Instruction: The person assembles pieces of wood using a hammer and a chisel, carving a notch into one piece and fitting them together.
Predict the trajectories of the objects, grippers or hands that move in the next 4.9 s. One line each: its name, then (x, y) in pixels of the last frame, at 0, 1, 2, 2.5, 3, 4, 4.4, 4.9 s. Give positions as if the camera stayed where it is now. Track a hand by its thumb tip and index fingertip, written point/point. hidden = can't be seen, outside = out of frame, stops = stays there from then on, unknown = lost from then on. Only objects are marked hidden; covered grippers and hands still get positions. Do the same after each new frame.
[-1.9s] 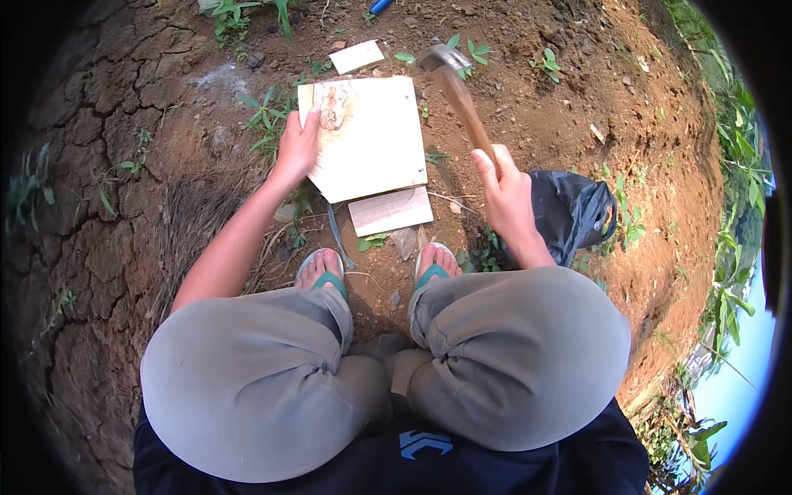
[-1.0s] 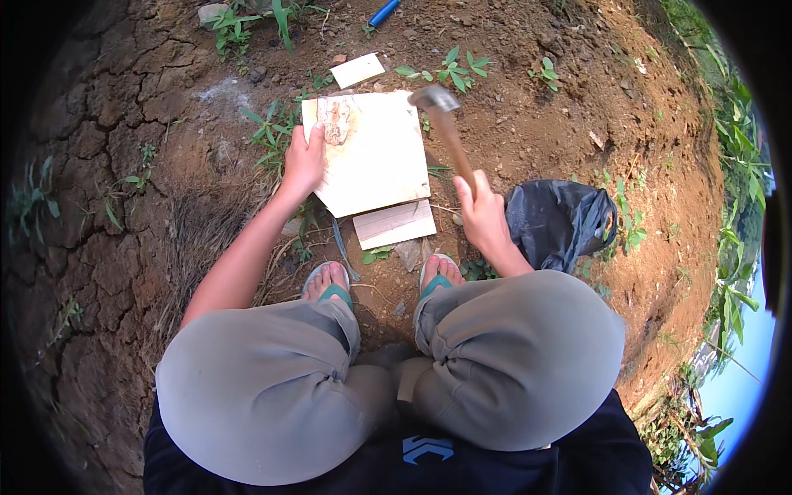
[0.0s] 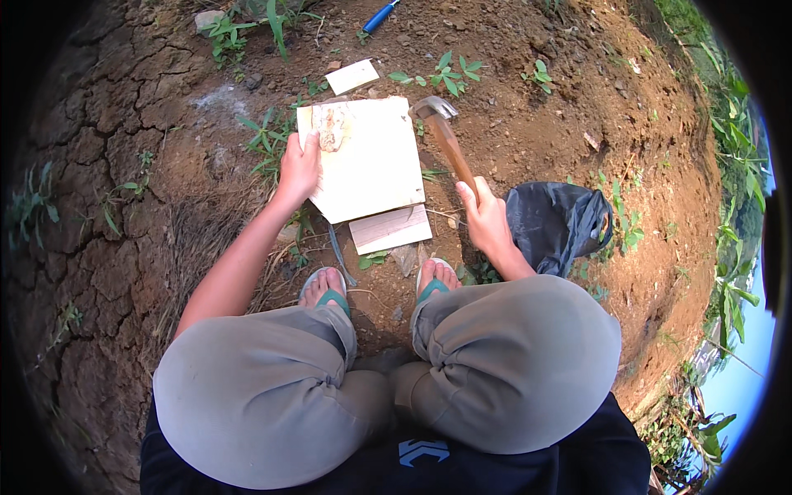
claw hammer with wooden handle: (448, 141) (476, 125) (436, 140) (560, 132) (458, 129) (512, 122) (439, 136) (434, 139)
right hand: (461, 184)/(469, 191) (479, 174)/(482, 187) (456, 178)/(466, 186) (522, 171)/(511, 175) (473, 174)/(480, 182) (491, 170)/(492, 178) (454, 177)/(460, 183) (453, 176)/(464, 186)

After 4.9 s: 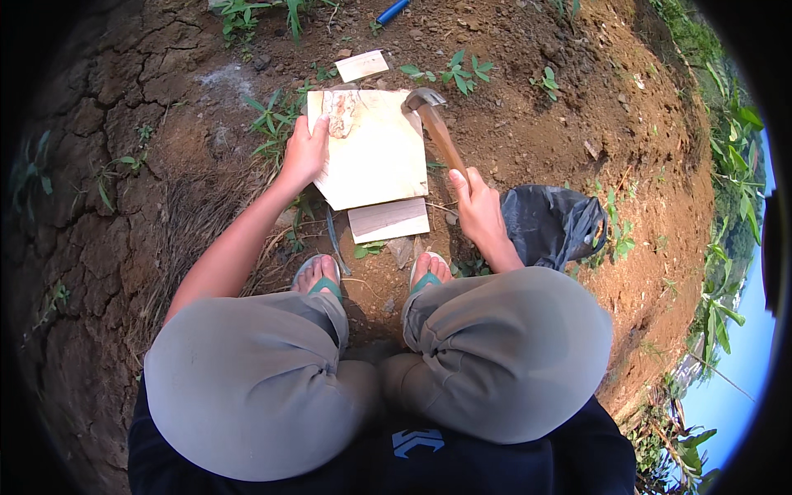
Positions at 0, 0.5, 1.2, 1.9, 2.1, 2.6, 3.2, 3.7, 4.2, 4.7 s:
claw hammer with wooden handle: (439, 134) (559, 118) (487, 134) (447, 139) (444, 138) (501, 138) (461, 121) (442, 148) (462, 132) (491, 124)
left hand: (325, 114)/(315, 123) (324, 114)/(315, 125) (324, 114)/(316, 123) (323, 113)/(316, 125) (317, 115)/(311, 126) (324, 130)/(318, 138) (319, 115)/(309, 124) (327, 111)/(317, 123) (321, 111)/(311, 123) (358, 144)/(328, 126)
right hand: (456, 172)/(465, 182) (522, 167)/(508, 163) (468, 177)/(475, 188) (453, 173)/(462, 182) (455, 175)/(462, 183) (480, 178)/(482, 185) (472, 156)/(473, 171) (452, 178)/(459, 188) (458, 172)/(462, 179) (489, 168)/(493, 177)

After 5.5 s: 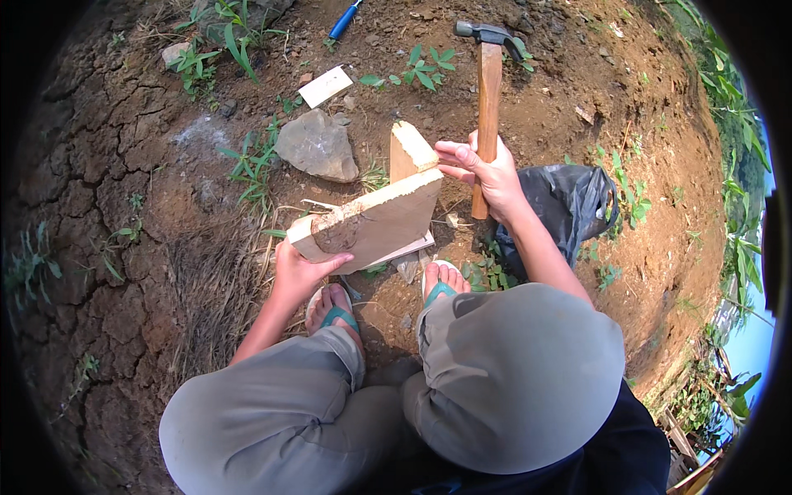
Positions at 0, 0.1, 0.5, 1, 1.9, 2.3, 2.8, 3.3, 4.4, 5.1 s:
claw hammer with wooden handle: (489, 103) (489, 107) (473, 141) (433, 161) (499, 132) (471, 87) (318, 34) (369, 91) (350, 87) (374, 74)
L-shaped assembly of nailed wooden boards: (376, 217) (369, 210) (347, 185) (341, 179) (361, 177) (347, 191) (304, 136) (303, 149) stops
left hand: (348, 255)/(335, 229) (345, 243)/(334, 222) (329, 208)/(304, 180) (303, 181)/(284, 168) (304, 177)/(306, 175) (303, 203)/(302, 195) (278, 149)/(271, 152) (279, 162)/(269, 164) (279, 161)/(271, 160) (291, 165)/(279, 158)
right hand: (462, 143)/(469, 140) (465, 146)/(471, 143) (446, 188)/(461, 186) (406, 214)/(421, 203) (441, 178)/(463, 175) (422, 153)/(444, 141) (334, 73)/(341, 58) (396, 122)/(414, 135) (374, 126)/(394, 133) (394, 118)/(407, 132)

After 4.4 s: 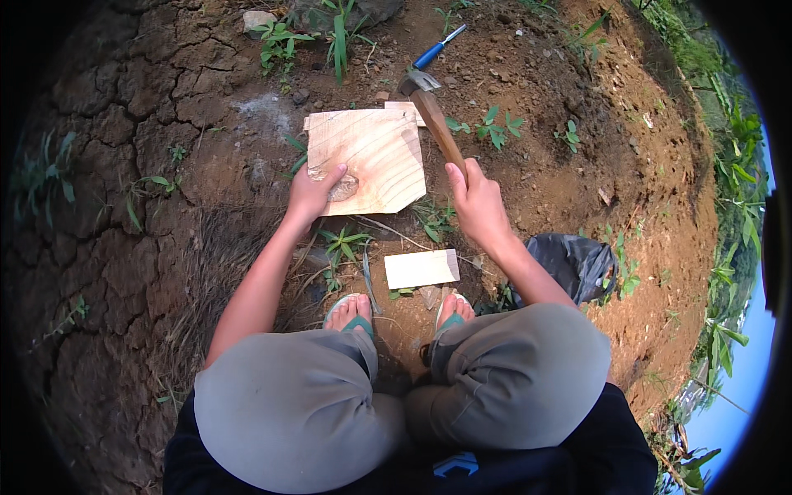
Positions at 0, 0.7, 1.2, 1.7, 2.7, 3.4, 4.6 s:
claw hammer with wooden handle: (438, 126) (464, 123) (481, 82) (471, 95) (529, 125) (572, 136) (564, 151)
L-shaped assembly of nailed wooden boards: (365, 161) (368, 158) (365, 160) (367, 160) (424, 200) (498, 217) (508, 212)
flat grey stone: (380, 152) (380, 152) (380, 152) (380, 152) (380, 152) (378, 167) (400, 166)
left hand: (344, 167)/(331, 162) (355, 175)/(341, 163) (351, 174)/(338, 162) (354, 174)/(341, 162) (386, 263)/(388, 260) (385, 167)/(343, 154) (410, 178)/(372, 126)
right hand: (451, 168)/(461, 178) (471, 168)/(474, 181) (484, 130)/(486, 142) (464, 138)/(476, 153) (497, 180)/(514, 157) (552, 216)/(567, 186) (550, 219)/(556, 184)

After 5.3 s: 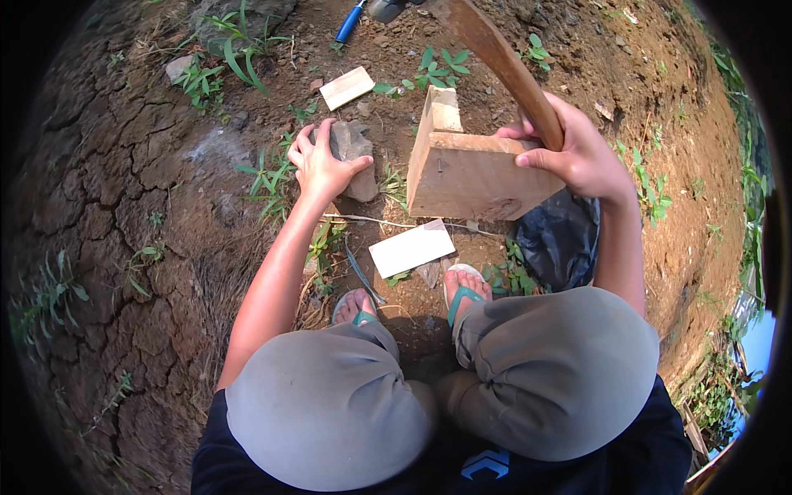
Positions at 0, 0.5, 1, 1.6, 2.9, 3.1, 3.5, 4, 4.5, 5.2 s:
claw hammer with wooden handle: (510, 71) (515, 78) (492, 74) (346, 72) (316, 140) (322, 147) (318, 144) (351, 104) (397, 121) (347, 129)
L-shaped assembly of nailed wooden boards: (473, 168) (480, 176) (470, 174) (396, 220) (346, 159) (353, 154) (340, 154) (339, 154) (374, 158) (376, 158)
flat grey stone: (346, 161) (349, 163) (346, 167) (305, 172) hidden hidden hidden hidden hidden hidden
left hand: (369, 167)/(327, 120) (368, 173)/(326, 121) (374, 174)/(332, 117) (262, 200)/(270, 195) (328, 200)/(313, 179) (338, 198)/(326, 180) (336, 200)/(322, 178) (337, 200)/(323, 177) (346, 203)/(326, 169) (364, 183)/(336, 160)
right hand: (521, 162)/(512, 105) (523, 167)/(513, 112) (512, 166)/(499, 111) (404, 163)/(395, 115) (348, 170)/(373, 158) (353, 172)/(373, 160) (351, 165)/(373, 153) (366, 150)/(379, 120) (400, 177)/(417, 151) (380, 164)/(402, 157)

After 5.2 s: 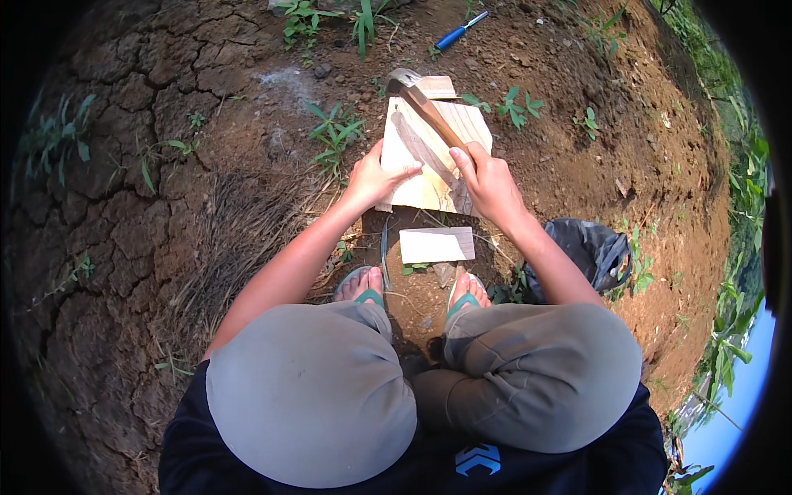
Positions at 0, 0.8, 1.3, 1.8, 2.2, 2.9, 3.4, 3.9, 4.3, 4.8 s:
claw hammer with wooden handle: (433, 118) (442, 107) (434, 120) (434, 112) (417, 108) (420, 111) (425, 124) (432, 75) (433, 103) (420, 109)
right hand: (451, 157)/(465, 160) (460, 146)/(473, 150) (453, 146)/(467, 147) (456, 141)/(473, 148) (441, 143)/(459, 145) (444, 149)/(462, 147) (447, 146)/(462, 141) (453, 123)/(462, 122) (442, 145)/(457, 143) (440, 137)/(457, 140)

